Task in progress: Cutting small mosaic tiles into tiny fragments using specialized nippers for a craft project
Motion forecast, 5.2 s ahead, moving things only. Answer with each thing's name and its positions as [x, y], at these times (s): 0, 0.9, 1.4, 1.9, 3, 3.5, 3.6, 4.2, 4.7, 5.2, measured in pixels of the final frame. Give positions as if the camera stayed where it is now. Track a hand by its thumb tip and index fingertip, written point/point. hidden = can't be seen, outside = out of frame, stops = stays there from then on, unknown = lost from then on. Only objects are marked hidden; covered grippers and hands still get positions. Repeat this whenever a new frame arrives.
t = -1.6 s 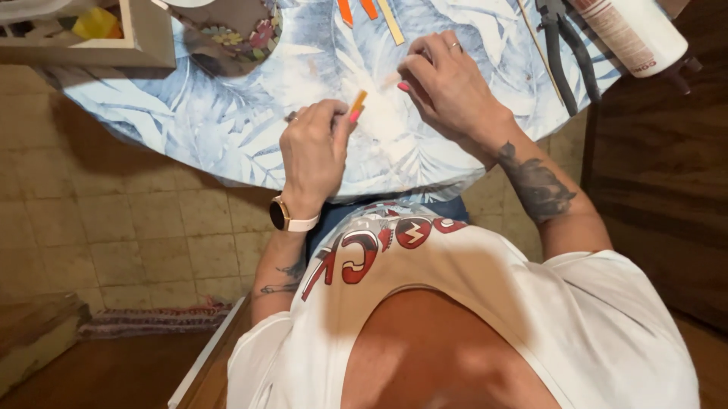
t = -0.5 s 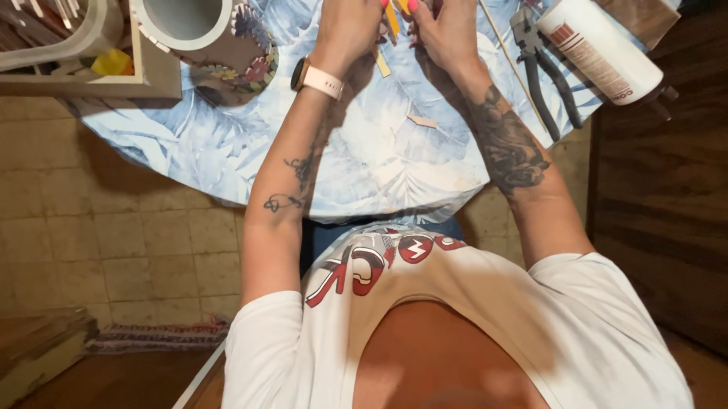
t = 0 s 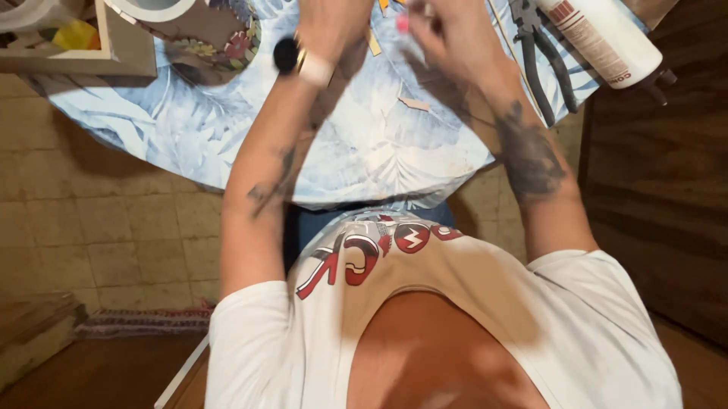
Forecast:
beige cloth with striped edge: hidden hidden hidden hidden [324, 143] [341, 143] [337, 138] [371, 123] [400, 132] [394, 132]
left hand: [369, 12]/outside [277, 128]/[280, 115] [290, 121]/[288, 116] [338, 155]/[337, 144] [254, 126]/[239, 113] [341, 174]/[305, 128] [337, 167]/[289, 125] [339, 177]/[276, 126] [301, 151]/[299, 149] [303, 163]/[281, 161]
right hand: [410, 14]/[413, 19] outside unknown

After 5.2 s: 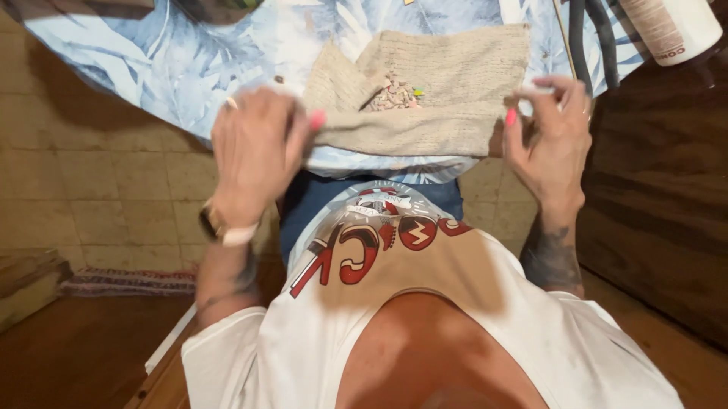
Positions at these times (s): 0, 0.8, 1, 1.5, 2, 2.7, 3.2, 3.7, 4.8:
beige cloth with striped edge: [415, 97] [371, 78] [380, 71] [380, 71] [380, 71] [380, 71] [380, 71] [380, 71] [372, 88]
red-handled tile nippers: outside outside outside outside outside outside outside [549, 24] [498, 124]
long orange tile strip with pale back: outside outside outside hidden hidden [367, 52] [321, 103] [350, 106] [346, 169]
left hand: [318, 123]/[294, 118] [239, 65]/[222, 60] [297, 33]/[302, 6] outside outside [355, 76]/[355, 58] [314, 113]/[314, 102] [355, 117]/[345, 108] [349, 177]/[346, 158]
right hand: [513, 110]/[516, 95] [503, 28]/[511, 19] [547, 36]/[557, 20] [603, 38]/[606, 30] outside outside unknown

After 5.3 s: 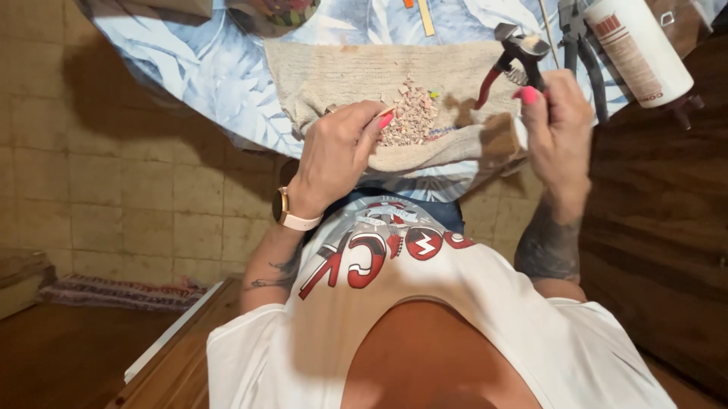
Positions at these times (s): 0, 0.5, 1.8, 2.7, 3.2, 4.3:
red-handled tile nippers: [514, 64] [495, 32] [526, 59] stops
long orange tile strip with pale back: [386, 112] [373, 97] [353, 97] stops
left hand: [385, 120]/[384, 114] [377, 102]/[388, 106] [354, 104]/[368, 107] stops
right hand: [530, 86]/[523, 100] [490, 78]/[492, 70] [474, 105]/[472, 86] stops

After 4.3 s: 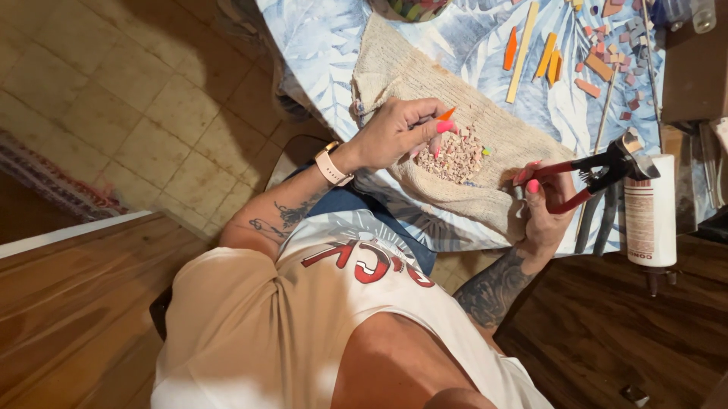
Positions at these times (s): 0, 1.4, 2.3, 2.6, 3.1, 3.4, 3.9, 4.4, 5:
red-handled tile nippers: [598, 172] [571, 175] [532, 143] [527, 131] [516, 134] [508, 135] [511, 129] [518, 128] [540, 104]
long orange tile strip with pale back: [446, 116] [456, 98] [463, 119] [476, 110] [481, 112] [481, 114] [473, 98] [469, 95] [485, 79]
left hand: [447, 121]/[449, 132] [458, 125]/[478, 99] [470, 120]/[471, 120] [479, 112]/[473, 105] [482, 108]/[483, 103] [482, 112]/[482, 105] [475, 90]/[497, 78] [471, 84]/[498, 81] [494, 77]/[510, 97]
right hand: [529, 185]/[532, 170] [575, 193]/[581, 183] [549, 178]/[559, 162] [539, 169]/[551, 148] [535, 165]/[543, 145] [539, 178]/[540, 154] [522, 156]/[536, 167] [529, 167]/[536, 167] [494, 120]/[521, 109]

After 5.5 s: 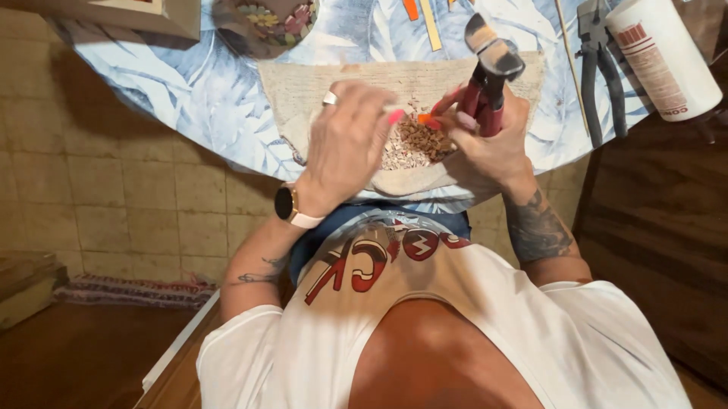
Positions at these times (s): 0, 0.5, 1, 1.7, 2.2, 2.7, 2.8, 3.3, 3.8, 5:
red-handled tile nippers: [489, 77] [467, 105] [467, 122] [456, 124] [455, 123] [454, 134] [455, 135] [466, 126] [460, 137] [462, 128]
small orange tile fragment: [427, 119] [411, 122] [419, 127] [415, 129] [409, 128] [415, 141] [415, 142] [418, 144] [420, 147] [429, 131]
left hand: [395, 112]/[396, 99] [401, 119]/[388, 143] [409, 119]/[397, 130] [407, 123]/[397, 134] [395, 122]/[403, 137] [409, 137]/[403, 151] [409, 138]/[403, 152] [416, 140]/[412, 153] [422, 138]/[402, 142] [425, 131]/[422, 136]
right hand: [441, 118]/[448, 99] [486, 130]/[476, 115] [507, 144]/[498, 122] [498, 148]/[485, 120] [493, 152]/[487, 122] [498, 159]/[488, 131] [500, 160]/[490, 136] [505, 150]/[502, 138] [503, 163]/[487, 129] [496, 161]/[490, 126]

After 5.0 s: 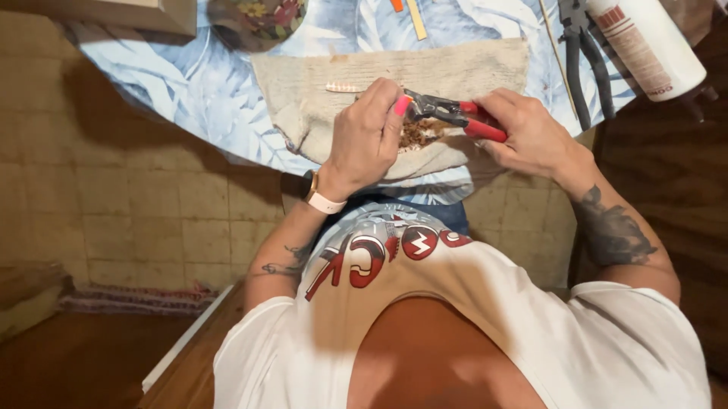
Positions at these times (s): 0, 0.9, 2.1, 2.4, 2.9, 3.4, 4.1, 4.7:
red-handled tile nippers: [447, 112] [448, 115] [448, 122] [450, 115] [446, 120] [446, 121] [445, 128] [445, 129]
small orange tile fragment: [407, 103] [406, 106] [404, 119] [406, 108] [406, 114] [405, 115] [403, 123] [401, 126]
left hand: [403, 103]/[402, 111] [400, 103]/[400, 117] [401, 113]/[405, 117] [391, 107]/[388, 120] [394, 111]/[398, 129] [396, 111]/[396, 129] [396, 114]/[400, 126] [395, 116]/[407, 124]
right hand: [482, 143]/[474, 109] [479, 145]/[473, 108] [480, 149]/[471, 110] [490, 144]/[479, 116] [479, 149]/[471, 117] [476, 152]/[470, 120] [476, 154]/[465, 115] [474, 154]/[460, 119]

